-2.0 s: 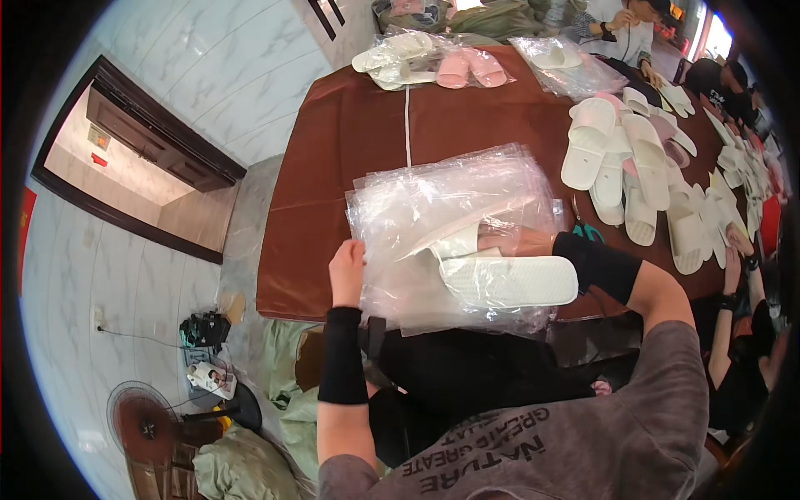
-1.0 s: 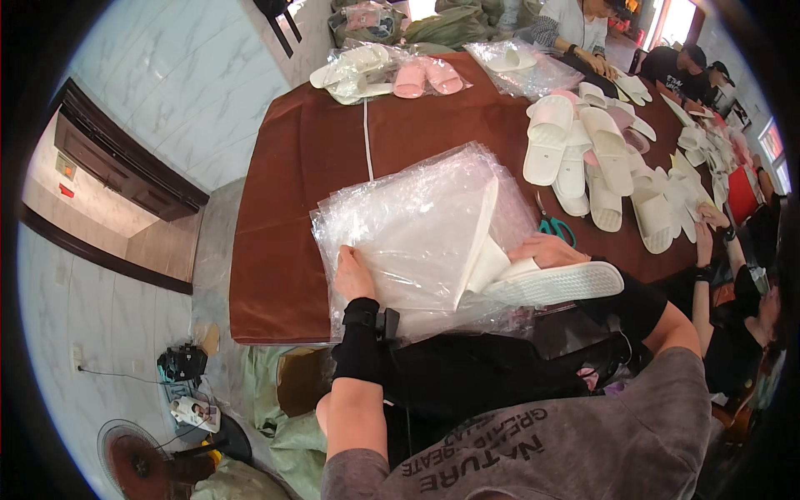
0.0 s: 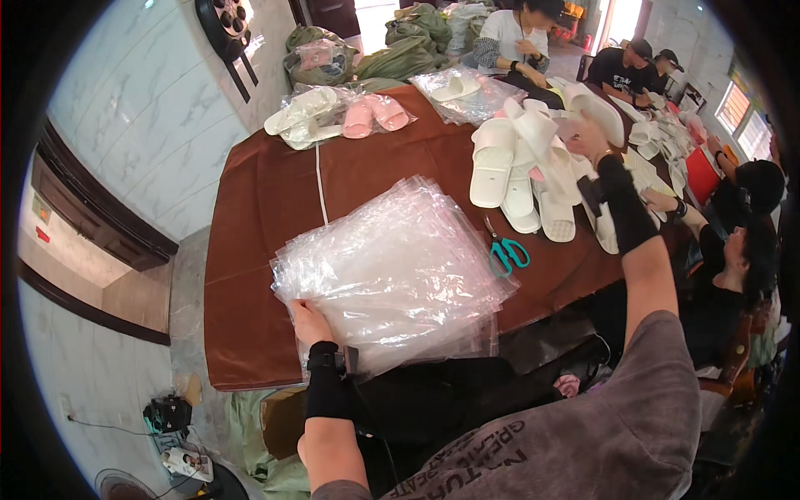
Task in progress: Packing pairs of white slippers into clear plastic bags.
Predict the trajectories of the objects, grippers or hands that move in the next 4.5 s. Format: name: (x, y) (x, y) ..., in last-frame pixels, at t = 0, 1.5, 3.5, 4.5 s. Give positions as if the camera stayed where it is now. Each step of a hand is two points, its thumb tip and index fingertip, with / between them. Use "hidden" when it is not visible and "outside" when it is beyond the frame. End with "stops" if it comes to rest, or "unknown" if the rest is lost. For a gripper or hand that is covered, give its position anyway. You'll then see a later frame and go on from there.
pair of white slippers: (562, 119) (542, 163) stops
clear plastic bag: (388, 287) (374, 298) (358, 308) (358, 308)
clear plastic bag: hidden hidden (355, 481) (257, 494)
left hand: (307, 301)/(302, 302) (325, 307)/(305, 288) (350, 487)/(351, 488) outside
right hand: (575, 117)/(575, 116) (394, 288)/(391, 259) (418, 257)/(409, 241) (403, 277)/(396, 254)

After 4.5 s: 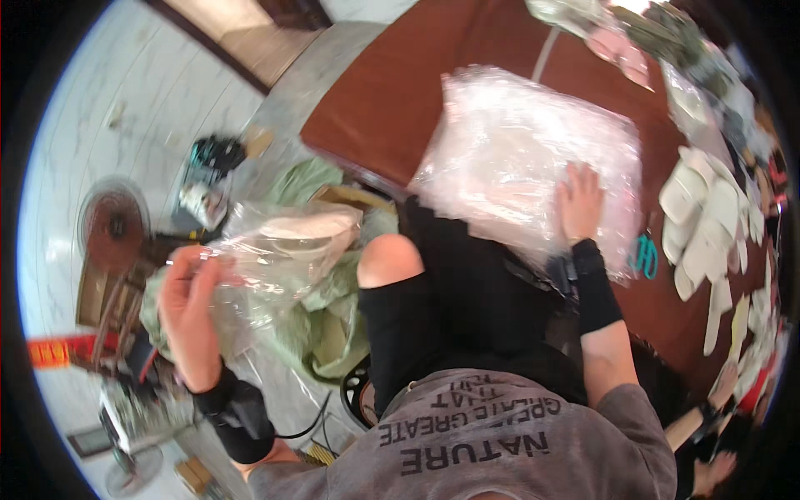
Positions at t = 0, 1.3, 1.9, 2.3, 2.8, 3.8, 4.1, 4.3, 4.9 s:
pair of white slippers: (298, 235) (550, 193) (547, 197) (551, 199) (571, 201) (581, 166) (617, 194) (692, 174) (745, 239)
clear plastic bag: (275, 262) (539, 196) (552, 205) (538, 199) (543, 197) (531, 189) (541, 176) stops
left hand: (210, 263)/(217, 258) (477, 167)/(475, 149) (486, 181)/(483, 155) (490, 181)/(485, 157) (492, 181)/(485, 153) (493, 191)/(476, 148) (486, 196)/(471, 152) unknown
right hand: (562, 185)/(573, 164) (577, 201)/(575, 178) (652, 224)/(650, 225) (584, 215)/(587, 218) (614, 216)/(616, 211) (636, 208)/(646, 198) (647, 225)/(654, 224) (715, 235)/(723, 242) (753, 265)/(753, 285)

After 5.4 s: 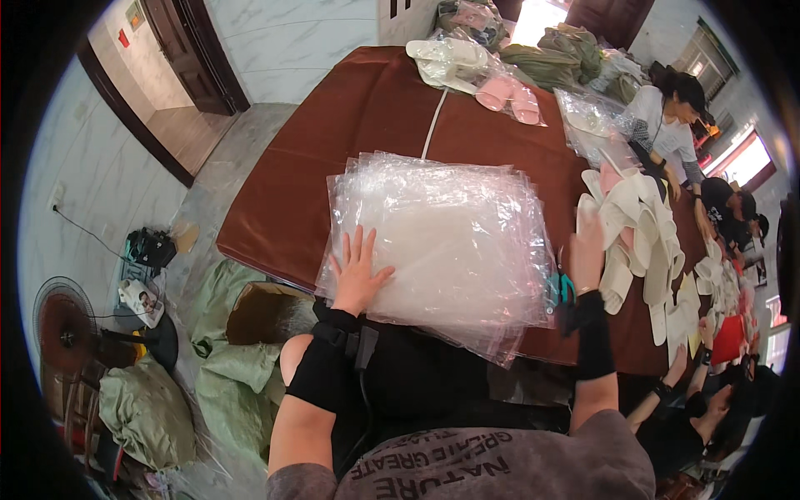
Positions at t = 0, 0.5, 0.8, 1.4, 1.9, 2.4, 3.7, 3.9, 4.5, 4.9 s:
white slipper: hidden hidden hidden hidden hidden hidden (490, 231) (466, 271) stops
white slipper: hidden hidden hidden hidden hidden hidden (424, 190) (466, 222) stops
clear plastic bag: hidden hidden hidden hidden hidden hidden (447, 224) (440, 245) (451, 243) (446, 254)
green woven sack: (238, 394) (238, 394) (238, 394) (254, 388) (261, 395) (234, 388) stops
left hand: (394, 270)/(373, 230) (386, 250)/(368, 225) (266, 320)/(274, 315) (217, 398)/(221, 388) (277, 410)/(272, 411) (325, 458)/(326, 458) (379, 308)/(382, 302) (351, 283)/(362, 275) (373, 230)/(349, 207) (360, 219)/(350, 212)
right hand: (576, 240)/(581, 216) (491, 277)/(488, 250) (498, 268)/(496, 242) (520, 262)/(515, 237) (515, 263)/(512, 239) (527, 267)/(526, 240) (481, 281)/(484, 258) (484, 279)/(487, 254) (497, 288)/(495, 264) (517, 297)/(516, 273)

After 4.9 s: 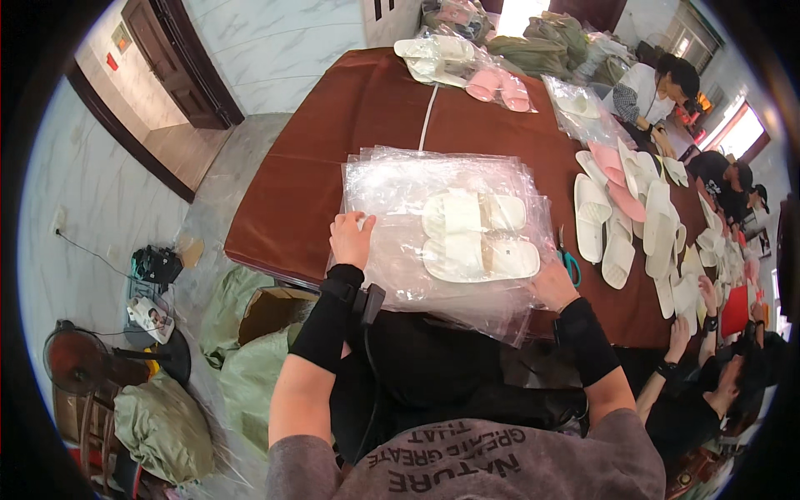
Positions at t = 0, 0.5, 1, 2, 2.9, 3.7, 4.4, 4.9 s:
white slipper: (479, 259) (479, 259) (437, 252) (464, 251) (408, 277) (466, 274) stops
white slipper: (472, 214) (472, 214) (442, 207) (477, 207) (431, 227) (454, 221) stops
teal-handled scissors: (568, 261) (568, 261) (568, 261) (568, 261) (568, 261) (560, 264) (567, 263) (508, 249)
clear plastic bag: (450, 244) (445, 241) (431, 236) (426, 235) (438, 241) stops
left hand: (364, 216)/(354, 211) (350, 205)/(333, 191) (384, 267)/(365, 225) (388, 283)/(381, 250) (391, 283)/(376, 248) (428, 264)/(431, 251) (460, 244)/(460, 238) (461, 242)/(458, 238)
right hand: (522, 280)/(519, 257) (549, 259)/(549, 254) (457, 241)/(454, 218) (496, 224)/(490, 215) (441, 251)/(444, 241) (571, 275)/(577, 260) (563, 278)/(576, 262) (511, 272)/(513, 238)

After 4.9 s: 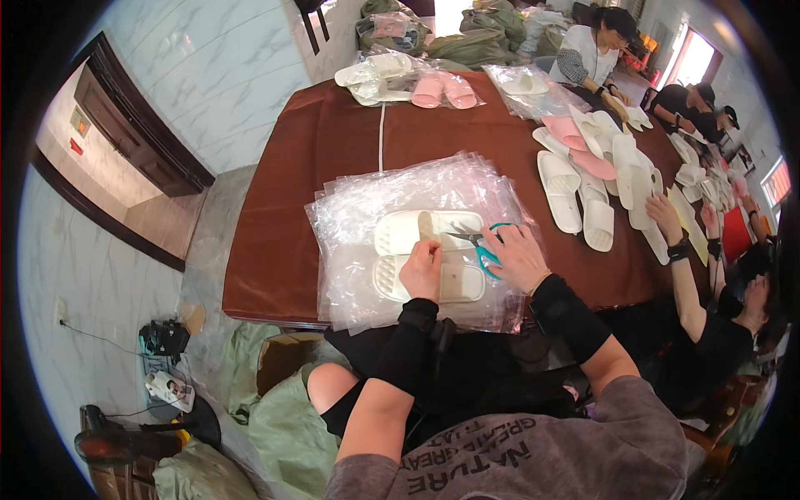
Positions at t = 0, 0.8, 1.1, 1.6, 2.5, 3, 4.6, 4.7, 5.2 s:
white slipper: (444, 281) (444, 281) (444, 281) (444, 281) (417, 282) (484, 239) hidden hidden hidden
teal-handled scissors: (482, 244) (465, 242) (490, 237) (515, 249) (521, 252) stops
left hand: (438, 249)/(435, 246) (438, 249)/(436, 247) (431, 249)/(430, 247) (280, 269)/(281, 263) (363, 247)/(363, 235) (376, 250)/(371, 238) (310, 439)/(314, 434) (348, 446)/(351, 442) (317, 451)/(307, 451)
right hand: (494, 264)/(487, 231) (476, 256)/(471, 231) (495, 251)/(497, 228) (520, 249)/(524, 234) (432, 279)/(433, 285) (500, 253)/(495, 240) (475, 254)/(467, 231) (475, 253)/(468, 231) (485, 243)/(477, 222)

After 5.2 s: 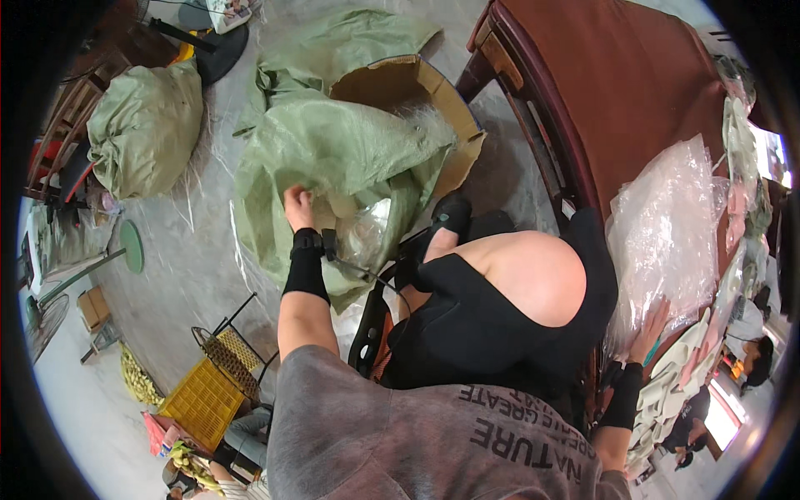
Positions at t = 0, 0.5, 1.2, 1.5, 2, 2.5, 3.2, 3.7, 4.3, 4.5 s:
pair of white slippers in a clear bag: hidden hidden (530, 110) (715, 314) (644, 279) (667, 268) (659, 266) (650, 265) stops
green woven sack: (331, 181) (381, 193) stops
left hand: (316, 194)/(305, 184) (378, 235)/(373, 216) (518, 5)/outside (756, 304)/(765, 271) (645, 230)/(644, 205) (677, 206)/(674, 189) (658, 183)/(657, 187) (669, 198)/(661, 193) (667, 190)/(664, 200) (666, 188)/(662, 198)
right hand: (654, 316)/(667, 300) (651, 314)/(665, 299) (641, 306)/(658, 293) (640, 306)/(658, 296) (639, 306)/(657, 296) (639, 306)/(658, 295) (673, 352)/(673, 347) (670, 339)/(667, 321) (677, 311)/(671, 307) (664, 327)/(662, 313)

